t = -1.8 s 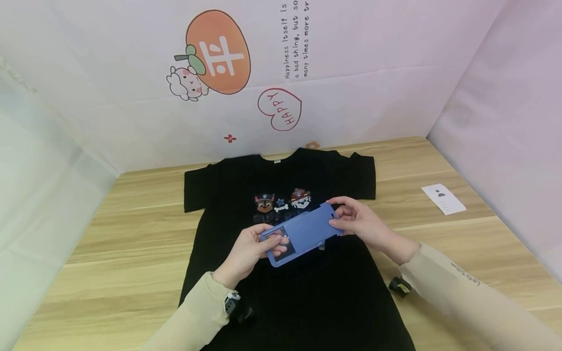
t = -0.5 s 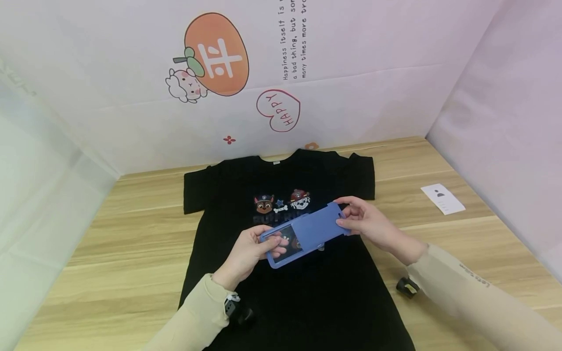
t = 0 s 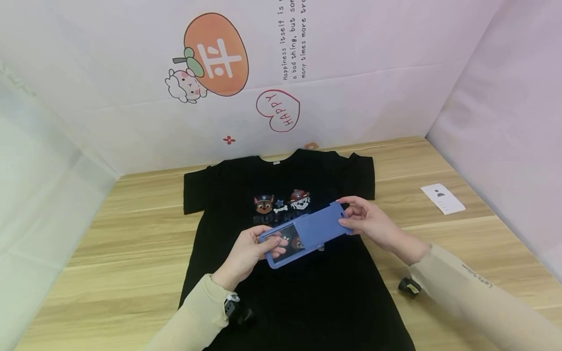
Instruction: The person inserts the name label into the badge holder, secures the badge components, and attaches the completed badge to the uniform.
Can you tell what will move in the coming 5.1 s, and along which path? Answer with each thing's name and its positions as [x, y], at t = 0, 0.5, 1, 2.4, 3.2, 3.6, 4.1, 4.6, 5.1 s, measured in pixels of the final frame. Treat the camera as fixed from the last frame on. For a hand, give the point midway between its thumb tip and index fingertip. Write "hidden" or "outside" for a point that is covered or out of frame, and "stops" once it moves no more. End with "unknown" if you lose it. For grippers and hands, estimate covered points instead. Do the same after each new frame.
blue badge holder frame with clear window: [293, 241] [293, 241] [293, 241] [279, 233] [278, 234] [280, 234] stops
solid blue badge back cover: [322, 225] [326, 225] [328, 224] [342, 211] [335, 200] [332, 204] stops
left hand: [286, 237] [286, 237] [285, 238] [274, 230] [273, 231] [275, 232] stops
right hand: [344, 211] [347, 211] [350, 209] [365, 197] [355, 187] [350, 192] [351, 191] [353, 193] [358, 193]

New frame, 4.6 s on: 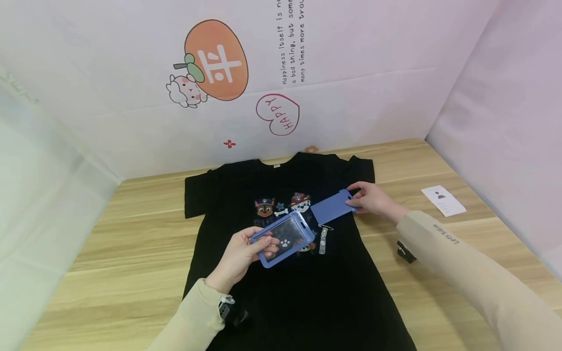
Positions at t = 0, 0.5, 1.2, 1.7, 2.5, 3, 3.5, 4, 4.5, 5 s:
right hand: [353, 196] [359, 196] [368, 189] [388, 185] [432, 182] [454, 187] [458, 195] [455, 197] [454, 198] [449, 199]

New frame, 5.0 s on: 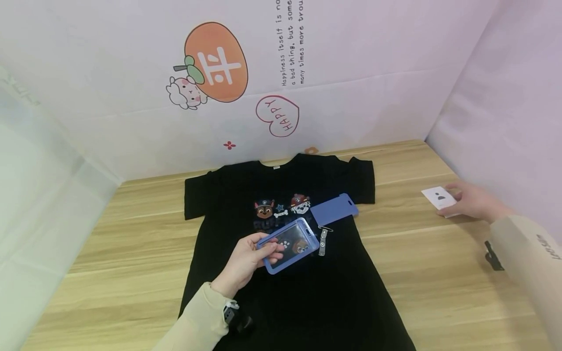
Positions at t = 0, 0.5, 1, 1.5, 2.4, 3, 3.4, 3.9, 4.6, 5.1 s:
white printed ID name card: [442, 201] [440, 202] [437, 204] [429, 199] [384, 199] [343, 207] [324, 210] [316, 217] [315, 218] [313, 221]
right hand: [449, 200] [449, 200] [451, 199] [443, 196] [399, 197] [358, 204] [341, 205] [332, 211] [332, 209] [334, 215]

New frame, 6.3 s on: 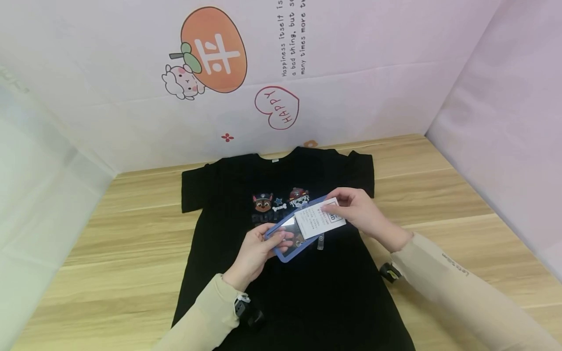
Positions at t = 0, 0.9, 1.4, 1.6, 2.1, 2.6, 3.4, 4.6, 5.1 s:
white printed ID name card: [320, 218] [306, 223] [301, 229] [298, 230] [297, 231] [297, 232] [296, 232] [294, 234] [291, 234]
right hand: [329, 206] [314, 210] [308, 215] [305, 216] [308, 211] [310, 207] [314, 210] [313, 210] [331, 195]

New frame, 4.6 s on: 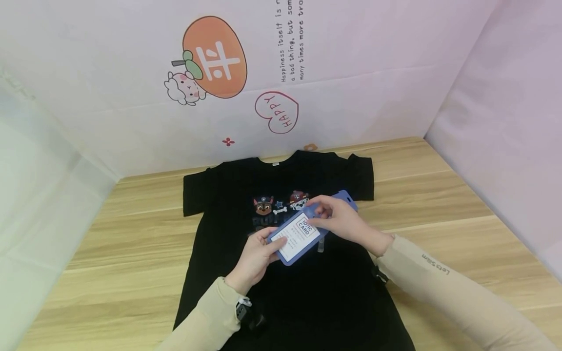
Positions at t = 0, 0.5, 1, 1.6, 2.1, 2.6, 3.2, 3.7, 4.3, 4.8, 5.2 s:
solid blue badge back cover: [343, 199] [343, 199] [343, 199] [343, 199] [333, 206] [333, 206] [333, 207] [332, 204] [336, 197] stops
right hand: [313, 213] [331, 198] [346, 191] [357, 187] [356, 191] [354, 194] [350, 197] [349, 193] [354, 186] [360, 182] [359, 184]

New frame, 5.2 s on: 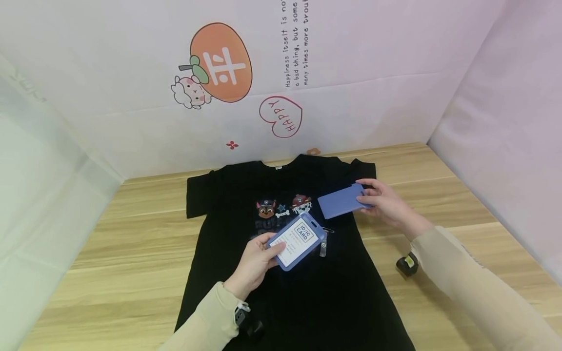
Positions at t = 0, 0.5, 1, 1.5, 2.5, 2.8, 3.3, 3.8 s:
solid blue badge back cover: [342, 201] [341, 201] [337, 202] [327, 210] [327, 217] [327, 218] stops
right hand: [361, 189] [361, 188] [357, 189] [345, 195] [346, 200] [345, 201] stops

